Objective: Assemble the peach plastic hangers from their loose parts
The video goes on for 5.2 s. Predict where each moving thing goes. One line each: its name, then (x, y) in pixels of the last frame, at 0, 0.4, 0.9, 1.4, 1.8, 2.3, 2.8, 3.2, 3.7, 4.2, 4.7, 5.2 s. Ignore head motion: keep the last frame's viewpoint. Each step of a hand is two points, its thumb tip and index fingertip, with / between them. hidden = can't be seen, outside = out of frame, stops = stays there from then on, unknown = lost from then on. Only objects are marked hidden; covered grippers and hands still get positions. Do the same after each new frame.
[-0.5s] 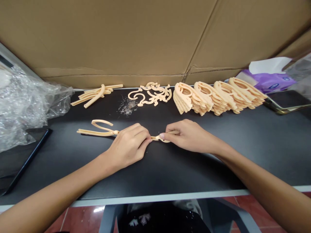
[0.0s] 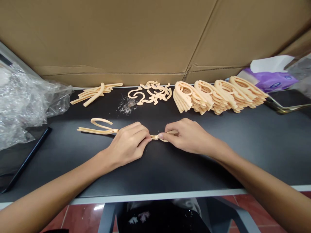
peach plastic folding hanger: (115, 131) (114, 131) (115, 131) (113, 130) (122, 119) (132, 112) (131, 122) (133, 123) (138, 130) (140, 130) (141, 133) (141, 133)
peach hanger end piece: (168, 134) (169, 134) (160, 135) (159, 132) (171, 128) (176, 129) (176, 138) (186, 145) stops
peach hanger end piece: hidden hidden hidden hidden hidden hidden hidden hidden (144, 106) (153, 104) (139, 114) (118, 105)
left hand: (150, 138)/(149, 141) (150, 138)/(148, 142) (149, 137)/(147, 142) (147, 132)/(147, 138) (145, 131)/(148, 130) (118, 111)/(120, 113) (123, 116)/(124, 117) (126, 116)/(127, 119) (135, 131)/(138, 131) (137, 130)/(138, 131) (143, 124)/(139, 118) (125, 107)/(121, 101)
right hand: (160, 135)/(171, 141) (160, 134)/(171, 142) (159, 135)/(169, 140) (158, 134)/(165, 139) (166, 127)/(172, 134) (169, 126)/(176, 133) (167, 126)/(171, 130) (159, 109)/(157, 108) (147, 106)/(149, 107) (157, 92)/(152, 94) (144, 110)/(139, 114) (152, 118)/(153, 118)

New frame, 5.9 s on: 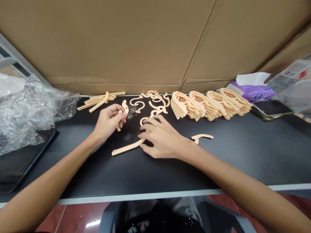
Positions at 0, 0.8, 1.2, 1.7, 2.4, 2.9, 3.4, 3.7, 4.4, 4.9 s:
peach plastic folding hanger: (142, 140) (172, 122) (178, 129) (188, 133) (185, 133) (182, 132) (180, 132) (178, 134) stops
peach hanger end piece: (202, 137) (215, 126) (223, 122) (233, 126) (225, 127) (221, 123) (219, 123) (213, 122) stops
peach hanger end piece: (122, 114) (134, 128) (135, 130) (139, 132) (138, 136) (140, 136) (140, 136) (139, 139) stops
left hand: (128, 116)/(125, 113) (137, 130)/(138, 132) (141, 133)/(139, 135) (144, 134)/(143, 136) (143, 138)/(142, 141) (144, 138)/(143, 142) (145, 138)/(145, 140) (144, 141)/(143, 145) stops
right hand: (140, 143)/(139, 141) (154, 138)/(154, 139) (148, 141)/(149, 143) (155, 139)/(155, 142) (155, 140)/(155, 144) (155, 141)/(154, 145) (155, 142)/(153, 146) stops

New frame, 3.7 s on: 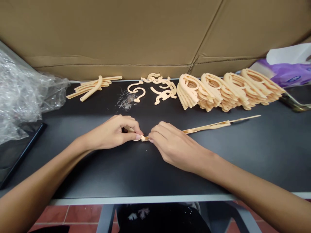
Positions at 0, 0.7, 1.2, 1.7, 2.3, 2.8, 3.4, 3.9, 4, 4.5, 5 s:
peach plastic folding hanger: (186, 132) (185, 132) (184, 131) (184, 132) (187, 130) (187, 130) (186, 129) (187, 130) (186, 129) (166, 103) (150, 79)
peach hanger end piece: (245, 119) (245, 118) (244, 118) (245, 118) (249, 119) (248, 119) (248, 116) (259, 124) (258, 123) (240, 131) (245, 92)
peach hanger end piece: (136, 135) (135, 135) (135, 134) (134, 134) (133, 136) (138, 139) (133, 137) (135, 135) (135, 134) (120, 126) (101, 117)
left hand: (142, 137)/(141, 141) (142, 137)/(141, 140) (142, 137)/(140, 140) (140, 136)/(136, 142) (137, 135)/(134, 143) (136, 136)/(135, 145) (137, 137)/(135, 143) (143, 139)/(141, 137) (142, 137)/(141, 138) (126, 124)/(123, 121) (113, 112)/(112, 112)
right hand: (156, 139)/(152, 143) (155, 140)/(152, 145) (156, 139)/(152, 144) (155, 139)/(151, 143) (153, 139)/(150, 143) (152, 139)/(151, 144) (151, 139)/(150, 144) (151, 137)/(147, 142) (149, 138)/(146, 141) (149, 150)/(148, 152) (208, 81)/(192, 96)

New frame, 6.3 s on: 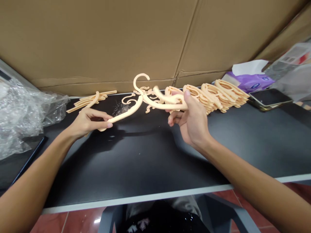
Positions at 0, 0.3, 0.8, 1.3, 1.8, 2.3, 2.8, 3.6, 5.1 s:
peach plastic folding hanger: (143, 97) (143, 97) (144, 95) (138, 106) (142, 117) (132, 137) (129, 140) (129, 139) (133, 142)
peach hanger end piece: (166, 98) (172, 103) (174, 103) (168, 109) hidden hidden hidden hidden hidden
peach hanger end piece: (101, 129) (100, 119) (100, 103) (120, 124) hidden hidden hidden hidden hidden
left hand: (113, 126)/(113, 123) (115, 120)/(114, 117) (107, 108)/(104, 100) (126, 130)/(126, 121) (122, 133)/(127, 131) (119, 124)/(124, 126) (128, 128)/(130, 123) (131, 132)/(131, 124) (134, 133)/(138, 131)
right hand: (183, 88)/(171, 95) (175, 90)/(169, 102) (178, 91)/(171, 102) (171, 96)/(164, 107) (163, 107)/(164, 114) (149, 129)/(149, 130) (142, 144)/(146, 140) (148, 146)/(147, 146) (144, 155)/(138, 134)

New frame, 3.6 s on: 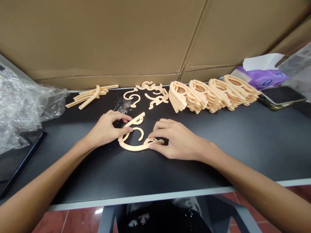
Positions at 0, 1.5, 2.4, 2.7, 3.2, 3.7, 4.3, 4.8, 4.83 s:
peach plastic folding hanger: (132, 137) (137, 140) (188, 134) (199, 131) (202, 130) stops
peach plastic hanger hook: (135, 99) (135, 99) (135, 99) (135, 99) (135, 99) (136, 106) (144, 120) (148, 119) (148, 119)
peach plastic hanger arm: (91, 98) (91, 98) (91, 98) (91, 98) (91, 98) (93, 96) (123, 117) (127, 122) (127, 122)
left hand: (134, 129)/(133, 121) (137, 130)/(141, 128) (134, 123)/(137, 120) (129, 121)/(132, 118) (118, 114)/(123, 110) (96, 105)/(94, 97) (119, 119)/(120, 120) (125, 122)/(131, 120) (125, 122)/(131, 121)
right hand: (152, 144)/(150, 144) (147, 153)/(141, 131) (186, 146)/(188, 137) (190, 138)/(200, 129) (142, 119)/(143, 112) (132, 122)/(134, 121) (149, 133)/(145, 135) (152, 128)/(153, 126) (152, 128)/(154, 126)

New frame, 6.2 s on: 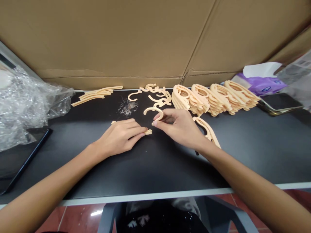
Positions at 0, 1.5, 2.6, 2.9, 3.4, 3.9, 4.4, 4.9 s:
peach plastic hanger hook: (156, 113) (156, 120) (156, 121) (155, 121) (154, 121) (155, 118) (154, 116) (142, 125)
peach plastic hanger arm: (132, 129) (134, 130) (134, 132) (134, 132) (132, 131) (130, 129) (129, 130) (117, 127)
left hand: (144, 134)/(148, 133) (145, 134)/(144, 136) (146, 135)/(146, 137) (146, 136)/(145, 138) (146, 135)/(145, 137) (142, 131)/(142, 133) (136, 124)/(137, 122) (98, 103)/(91, 94)
right hand: (155, 122)/(155, 124) (155, 134)/(155, 130) (155, 135)/(156, 131) (155, 135)/(155, 132) (155, 132)/(154, 131) (152, 129)/(154, 126) (151, 129)/(152, 117) (153, 130)/(150, 119)

